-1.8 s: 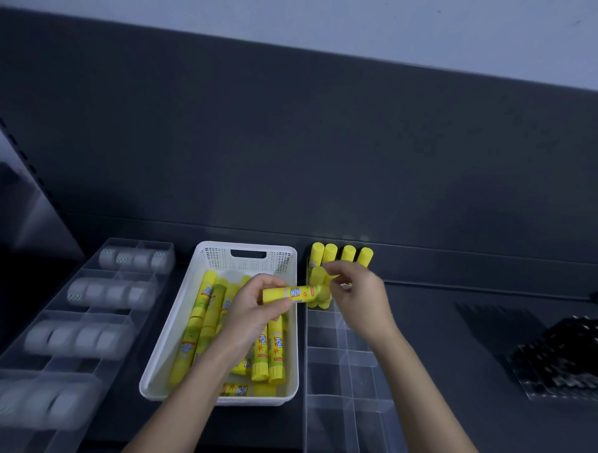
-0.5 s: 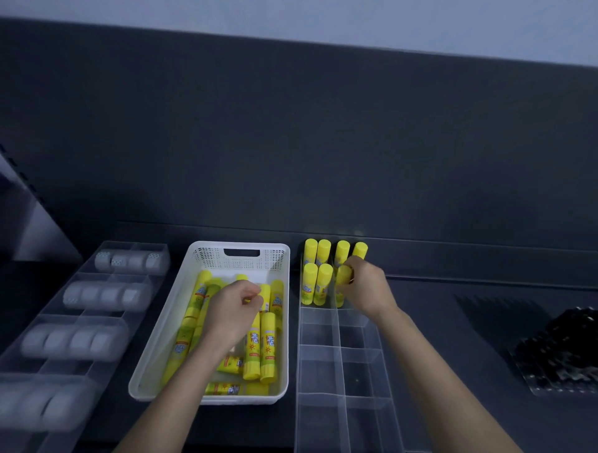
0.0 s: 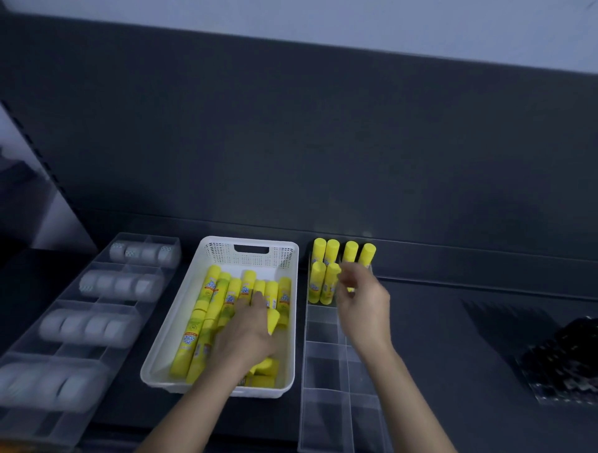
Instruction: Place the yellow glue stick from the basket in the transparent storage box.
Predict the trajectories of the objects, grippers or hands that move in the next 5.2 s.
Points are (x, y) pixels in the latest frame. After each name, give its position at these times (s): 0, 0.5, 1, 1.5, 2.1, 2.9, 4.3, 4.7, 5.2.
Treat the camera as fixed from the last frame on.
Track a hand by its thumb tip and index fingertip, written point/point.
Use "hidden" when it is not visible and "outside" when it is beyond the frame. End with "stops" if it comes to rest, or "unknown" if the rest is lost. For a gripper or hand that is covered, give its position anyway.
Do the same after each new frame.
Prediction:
yellow glue stick: (270, 327) (304, 312) (377, 277) (364, 286) (366, 281) stops
yellow glue stick: (267, 333) (287, 303) (302, 287) (323, 290) (321, 311) (314, 317) stops
yellow glue stick: hidden hidden hidden hidden hidden hidden (289, 295) (318, 298) (331, 312)
yellow glue stick: hidden hidden hidden hidden hidden hidden (273, 274) (292, 277) (273, 287)
left hand: (274, 337)/(263, 304) (311, 322)/(292, 268) (308, 266)/(309, 254) (323, 287)/(321, 269) (321, 307)/(324, 286) (246, 302)/(225, 284) (298, 297)/(290, 282) (314, 304)/(304, 285) (296, 302)/(292, 300)
right hand: (342, 283)/(339, 266) (302, 293)/(307, 296) (383, 267)/(384, 253) (372, 283)/(367, 264) (353, 307)/(344, 297) (348, 316)/(340, 312) (356, 309)/(348, 297) (328, 279)/(334, 285) (335, 308)/(337, 295)

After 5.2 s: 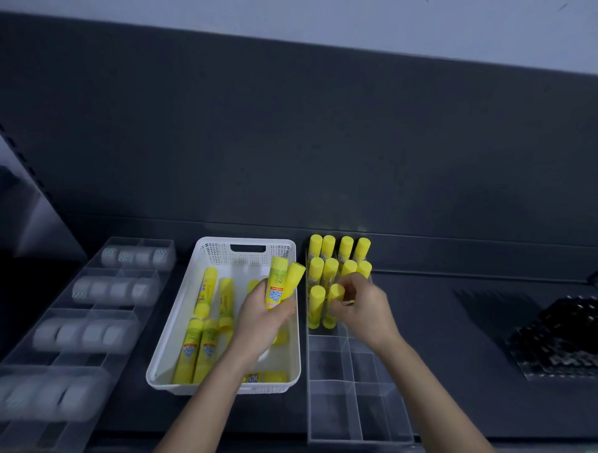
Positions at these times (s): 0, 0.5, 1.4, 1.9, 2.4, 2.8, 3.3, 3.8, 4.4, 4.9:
yellow glue stick: (292, 280) (308, 286) (354, 309) stops
yellow glue stick: (276, 284) (288, 290) (279, 281) (330, 288) (375, 311) (367, 312) (367, 311) stops
yellow glue stick: hidden hidden hidden hidden (266, 293) (266, 293) (266, 293) (266, 293) (266, 293) (263, 308)
yellow glue stick: hidden hidden hidden hidden (228, 304) (228, 304) (228, 304) (232, 294) (237, 284) (213, 284)
yellow glue stick: hidden hidden hidden hidden (207, 292) (207, 292) (207, 292) (207, 292) (206, 285) (205, 279)
left hand: (298, 297)/(294, 295) (309, 307)/(305, 291) (280, 289)/(282, 269) (348, 302)/(332, 278) (299, 308)/(290, 319) (299, 307)/(293, 315) (299, 308)/(293, 316) (251, 299)/(245, 298) (237, 298)/(219, 278) (222, 304)/(216, 272)
right hand: (335, 302)/(336, 288) (308, 293)/(308, 276) (358, 309)/(352, 291) (337, 306)/(327, 280) (376, 314)/(382, 311) (369, 311)/(368, 299) (369, 307)/(368, 294) (305, 284)/(299, 267) (280, 335)/(267, 327) (269, 303)/(261, 286)

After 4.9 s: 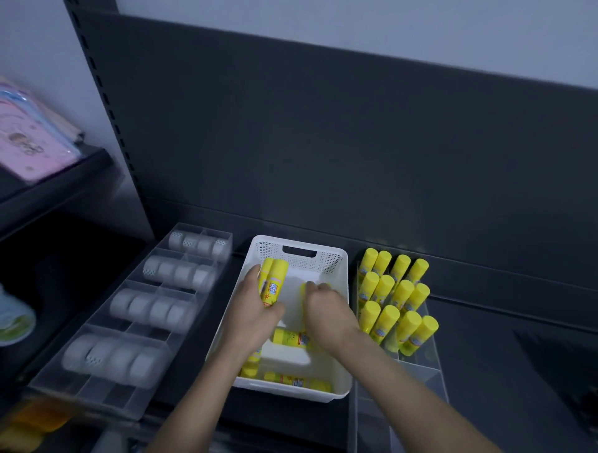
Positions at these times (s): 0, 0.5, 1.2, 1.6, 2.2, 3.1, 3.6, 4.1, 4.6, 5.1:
yellow glue stick: (299, 299) (293, 294) (388, 315) (374, 361) (378, 369) stops
yellow glue stick: (312, 313) (306, 326) (416, 359) (405, 381) (403, 380) (426, 357) (398, 368) (391, 369) stops
yellow glue stick: (275, 282) (266, 273) (327, 300) (336, 311) (353, 329) (344, 321) (347, 323) (344, 319) (397, 329) (417, 375)
yellow glue stick: (264, 276) (260, 266) (318, 297) (326, 305) (343, 311) (334, 309) (337, 311) (332, 313) (351, 315) (345, 315)
left hand: (277, 303)/(276, 271) (277, 292)/(266, 257) (330, 325)/(331, 292) (336, 334)/(335, 292) (345, 345)/(342, 291) (340, 337)/(337, 298) (343, 341)/(342, 301) (341, 339)/(340, 299) (348, 322)/(352, 309) (342, 324)/(353, 315)
right hand: (319, 309)/(313, 291) (287, 301)/(298, 289) (398, 296)/(406, 294) (376, 352)/(377, 339) (373, 366)/(372, 349) (418, 340)/(432, 331) (394, 368)/(393, 344) (382, 325)/(391, 306) (417, 300)/(418, 299) (425, 373)/(414, 348)

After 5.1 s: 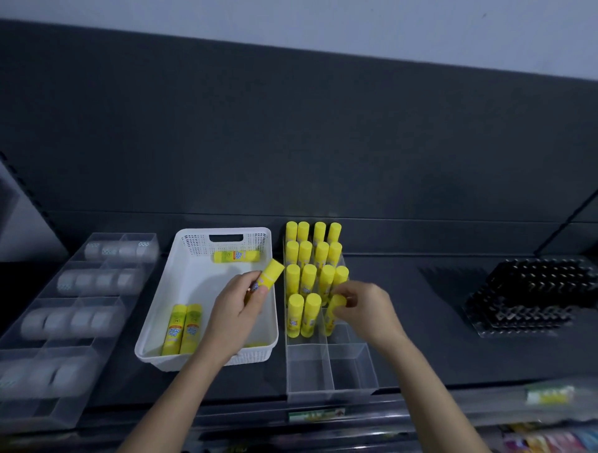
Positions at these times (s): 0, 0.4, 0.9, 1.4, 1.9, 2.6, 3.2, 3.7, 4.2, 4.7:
yellow glue stick: (266, 279) (263, 277) (289, 269) (360, 302) (345, 315) (347, 309) stops
yellow glue stick: (237, 343) (237, 343) (237, 343) (237, 343) (237, 343) (237, 343) (219, 349) (216, 253) (205, 262) (254, 254)
yellow glue stick: (236, 256) (236, 256) (236, 256) (236, 256) (236, 256) (236, 256) (236, 256) (227, 257) (218, 258) (291, 246)
yellow glue stick: (192, 329) (192, 329) (192, 329) (192, 329) (192, 329) (184, 305) (176, 282) (178, 281) (181, 282) (229, 275)
yellow glue stick: (175, 329) (175, 329) (175, 329) (175, 329) (175, 329) (166, 303) (158, 277) (161, 278) (164, 279) (215, 269)
left hand: (264, 287)/(271, 277) (265, 287)/(268, 268) (270, 288)/(272, 272) (271, 300)/(273, 291) (268, 298)/(272, 293) (197, 325)/(191, 313) (185, 292)/(165, 279) (190, 293)/(170, 274) (190, 293)/(168, 271) (237, 290)/(221, 267)
right hand: (339, 311)/(329, 294) (329, 279)/(324, 259) (295, 257)/(300, 243) (358, 295)/(358, 283) (349, 319)/(341, 303) (251, 292)/(236, 280) (237, 334)/(230, 331) (235, 260)/(235, 253) (223, 276)/(226, 274) (259, 262)/(272, 258)

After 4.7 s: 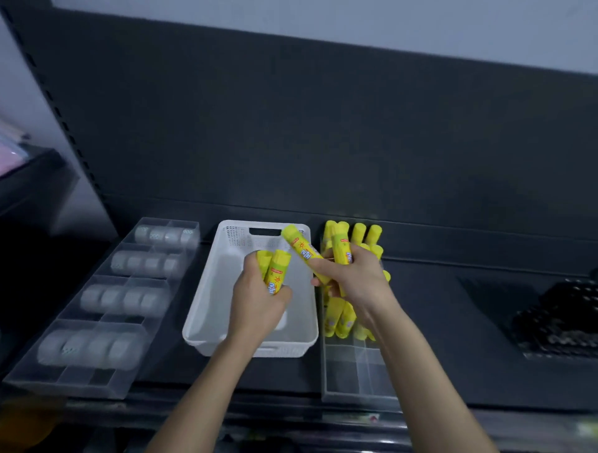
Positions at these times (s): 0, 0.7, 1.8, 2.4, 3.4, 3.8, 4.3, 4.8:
yellow glue stick: (306, 253) (352, 342) (336, 359) (351, 369) stops
yellow glue stick: (342, 248) (393, 320) (353, 333) (382, 347) (372, 373) (365, 371) (359, 369) (359, 369)
yellow glue stick: (277, 271) (298, 289) (303, 290) (316, 314) (349, 364) (406, 369) (432, 388) (389, 367)
yellow glue stick: (263, 263) (288, 278) (293, 279) (305, 302) (339, 356) (386, 364) (355, 359) (352, 364)
left hand: (282, 286)/(269, 262) (299, 301)/(291, 276) (303, 302)/(295, 275) (319, 323)/(310, 293) (361, 380)/(353, 351) (420, 374)/(401, 347) (359, 353)/(352, 353) (350, 362)/(345, 352)
right hand: (309, 260)/(321, 258) (370, 333)/(381, 339) (334, 358)/(344, 346) (379, 350)/(388, 349) (375, 361)/(376, 353) (412, 344)/(413, 354) (407, 350)/(420, 374) (392, 368)/(385, 350)

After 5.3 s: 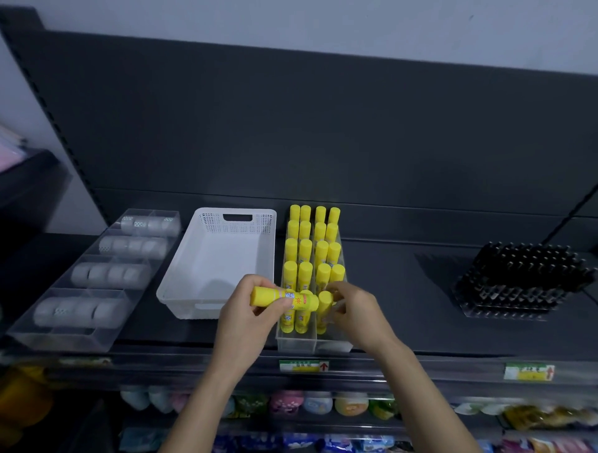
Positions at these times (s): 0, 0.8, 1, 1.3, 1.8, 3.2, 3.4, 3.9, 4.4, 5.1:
white plastic basket: (222, 262) (222, 262) (222, 262) (222, 262) (222, 262) (308, 193) (402, 203) outside outside outside
yellow glue stick: (284, 299) (341, 314) (342, 314) (338, 311) (338, 311) (338, 311) (338, 311) hidden hidden hidden
left hand: (287, 298)/(277, 291) (345, 307)/(348, 288) (346, 308)/(349, 283) (336, 288)/(330, 258) (193, 275)/(172, 266) (235, 204)/(257, 188) (327, 207)/(355, 190) outside outside outside
right hand: (339, 310)/(322, 292) (357, 326)/(361, 341) (356, 326)/(359, 340) (359, 318)/(349, 315) (283, 253)/(279, 238) (388, 219)/(379, 188) (490, 242)/(484, 207) outside outside outside

